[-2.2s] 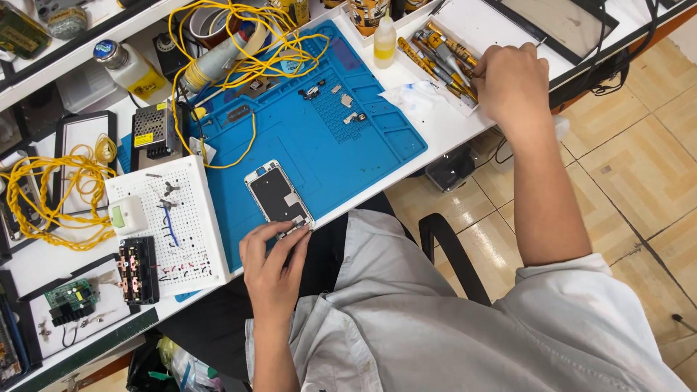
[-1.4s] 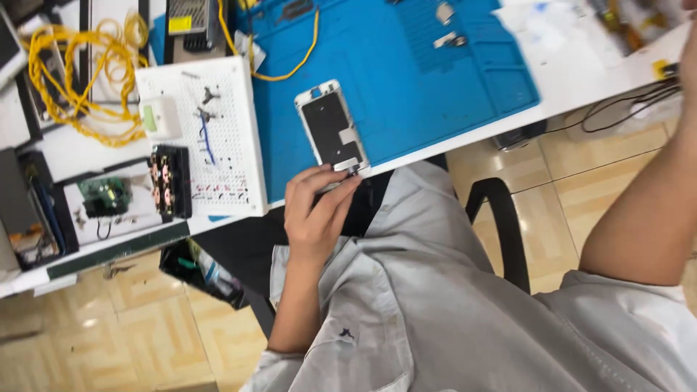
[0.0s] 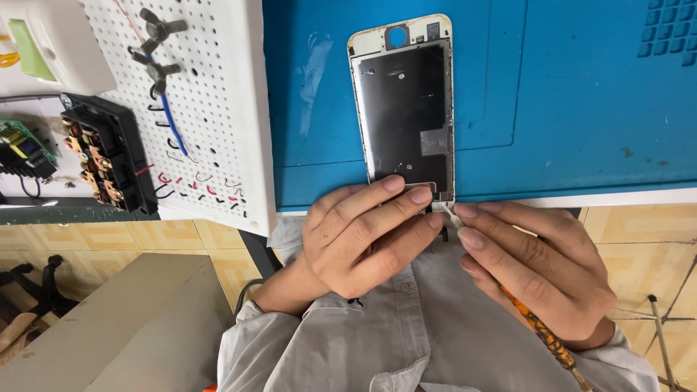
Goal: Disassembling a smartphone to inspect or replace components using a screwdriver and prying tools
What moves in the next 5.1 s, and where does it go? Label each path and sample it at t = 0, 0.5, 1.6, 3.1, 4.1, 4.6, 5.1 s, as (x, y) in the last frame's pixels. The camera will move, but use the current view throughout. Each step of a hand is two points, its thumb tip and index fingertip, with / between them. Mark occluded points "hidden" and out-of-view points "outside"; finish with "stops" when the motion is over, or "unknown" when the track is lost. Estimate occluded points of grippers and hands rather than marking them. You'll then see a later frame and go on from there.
orange patterned pry tool: (526, 313) (523, 313) (516, 315) (513, 308) (487, 299) (484, 297) (491, 305)
right hand: (464, 253)/(470, 232) (459, 253)/(466, 230) (458, 246)/(462, 229) (456, 249)/(461, 229) (447, 244)/(451, 235) (444, 239)/(449, 233) (444, 248)/(450, 234)

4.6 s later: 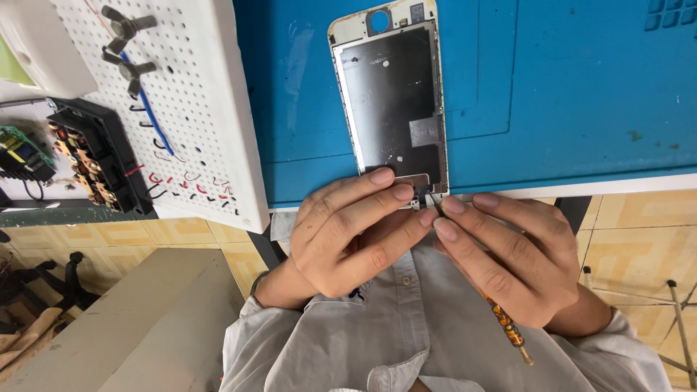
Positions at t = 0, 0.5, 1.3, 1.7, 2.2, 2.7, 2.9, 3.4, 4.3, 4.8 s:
orange patterned pry tool: (485, 291) (491, 300) (473, 305) (474, 306) (474, 310) (481, 307) (480, 306) (529, 277) (451, 248) (455, 256)
white smartphone screen assembly: (391, 103) (390, 104) (388, 107) (391, 107) (390, 106) (391, 106) (390, 106) (384, 116) (375, 118) (378, 126)
left hand: (421, 212)/(427, 213) (418, 214)/(424, 209) (412, 220)/(422, 213) (414, 219)/(418, 214) (413, 216)/(414, 218) (411, 213)/(412, 216) (410, 213)/(409, 219) (340, 195)/(343, 174) (362, 221)/(355, 204) (395, 108)/(325, 61)
right hand: (443, 231)/(447, 225) (442, 241)/(447, 226) (437, 238)/(442, 227) (440, 244)/(444, 229) (436, 240)/(440, 229) (443, 246)/(442, 229) (439, 247)/(445, 228) (496, 237)/(496, 211) (409, 229)/(425, 188) (422, 220)/(426, 201)

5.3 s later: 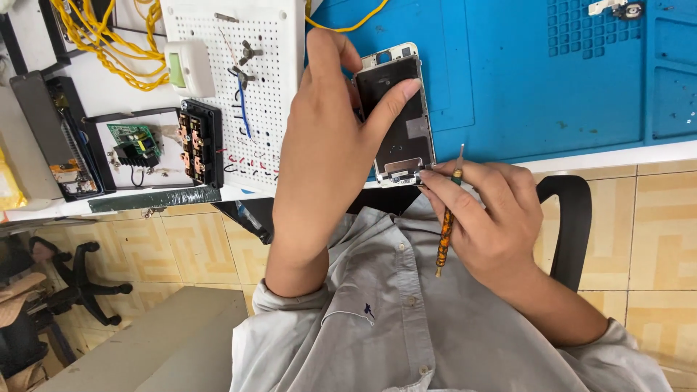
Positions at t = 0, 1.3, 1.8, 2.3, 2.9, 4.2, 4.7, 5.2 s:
orange patterned pry tool: (450, 212) (544, 267) (518, 197) (460, 171) (455, 157) (487, 140) (474, 145) (468, 146)
black metal display backplate: (395, 115) (406, 116) (433, 120) (431, 102) (433, 100) (420, 118) stops
white smartphone screen assembly: (394, 113) (393, 112) (375, 106) (367, 98) (366, 96) (392, 104) (395, 98) (398, 97)
left hand: (411, 83)/(351, 78) (391, 152)/(359, 104) (395, 157)/(368, 116) (388, 142)/(369, 97) (387, 138)/(369, 97) (385, 170)/(380, 168) (383, 165)/(386, 162) (382, 169)/(391, 162)
right hand: (425, 183)/(428, 172) (500, 228)/(497, 207) (498, 220)/(482, 222) (407, 169)/(408, 165) (414, 167)/(416, 164) (478, 164)/(438, 150) (442, 162)/(455, 146) (438, 155)/(453, 143)

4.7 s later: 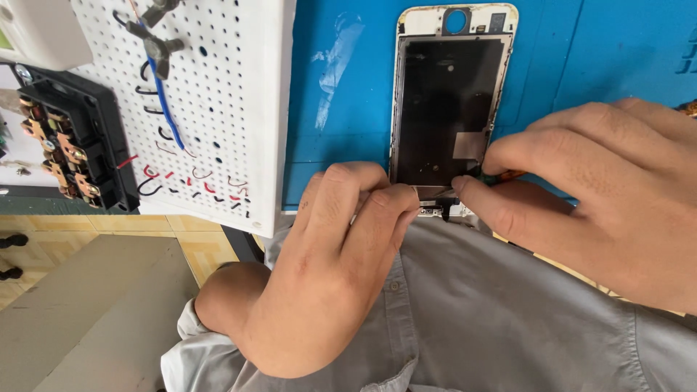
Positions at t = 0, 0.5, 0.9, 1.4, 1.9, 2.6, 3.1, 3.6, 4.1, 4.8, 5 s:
orange patterned pry tool: (523, 171) (517, 174) (517, 175) (503, 180) (494, 183) (489, 177) (530, 167) (576, 155) (591, 168) (582, 207) (573, 280)
black metal display backplate: (445, 114) (445, 114) (445, 114) (445, 114) (445, 114) (445, 114) (445, 114) (445, 114) (457, 148) (453, 152) (457, 134)
white smartphone screen assembly: (448, 110) (450, 109) (453, 108) (452, 109) (453, 108) (454, 109) (455, 103) (456, 109) (453, 101) (439, 112) (423, 120)
left hand: (401, 200)/(406, 196) (400, 205)/(412, 195) (393, 207)/(416, 192) (392, 205)/(418, 191) (393, 205)/(415, 193) (393, 208)/(417, 192) (383, 204)/(415, 190) (405, 200)/(423, 197) (391, 225)/(382, 205) (389, 210)/(390, 191) (388, 205)/(391, 172)
right hand: (471, 185)/(493, 165) (468, 175)/(497, 166) (473, 175)/(501, 165) (474, 178)/(502, 169) (478, 185)/(486, 179) (471, 175)/(485, 174) unknown

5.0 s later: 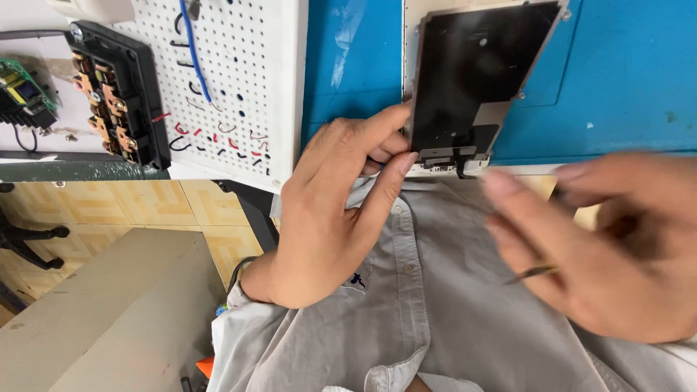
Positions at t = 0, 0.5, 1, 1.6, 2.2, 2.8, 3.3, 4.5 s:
orange patterned pry tool: (604, 240) (525, 217) (520, 214) (514, 210) (589, 239) (593, 169) (592, 173) (564, 195)
black metal display backplate: (477, 83) (460, 74) (453, 74) (459, 76) (492, 104) (495, 88) (520, 80) (528, 92)
white smartphone screen assembly: (441, 60) (443, 69) (449, 72) (446, 70) (460, 53) (453, 57) (455, 56) (459, 57)
left hand: (406, 156)/(408, 114) (408, 153)/(406, 115) (412, 153)/(403, 129) (411, 159)/(401, 129) (427, 153)/(419, 156) (435, 166)/(442, 167) (405, 157)/(457, 153) (419, 167)/(458, 154)
right hand: (501, 204)/(556, 193) (487, 163)/(431, 154) (470, 161)/(427, 153) (462, 150)/(425, 150) (538, 186)/(586, 137) (508, 119)/(535, 111) (527, 118)/(563, 117) (531, 128)/(593, 140)

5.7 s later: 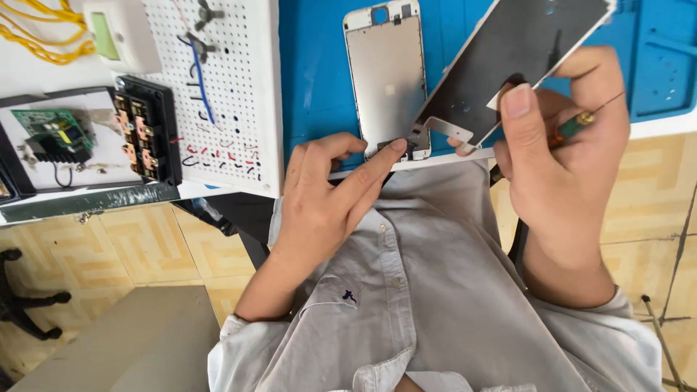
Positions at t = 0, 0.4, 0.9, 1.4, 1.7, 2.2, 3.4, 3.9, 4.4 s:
orange patterned pry tool: (563, 133) (526, 202) (499, 300) (437, 301) (426, 304) outside hidden hidden hidden
black metal display backplate: (512, 65) (445, 144) (366, 298) (330, 274) (315, 254) (263, 255) hidden hidden hidden
left hand: (383, 161)/(397, 142) (365, 241)/(362, 177) (318, 325)/(312, 332) (277, 324)/(203, 253) (297, 261)/(267, 216) (234, 251)/(264, 250) outside unknown
right hand: (516, 87)/(536, 88) (457, 173)/(476, 156) (421, 261)/(418, 252) (392, 263)/(392, 255) (377, 273)/(373, 268) outside outside (337, 165)/(413, 101) (361, 126)/(400, 64)

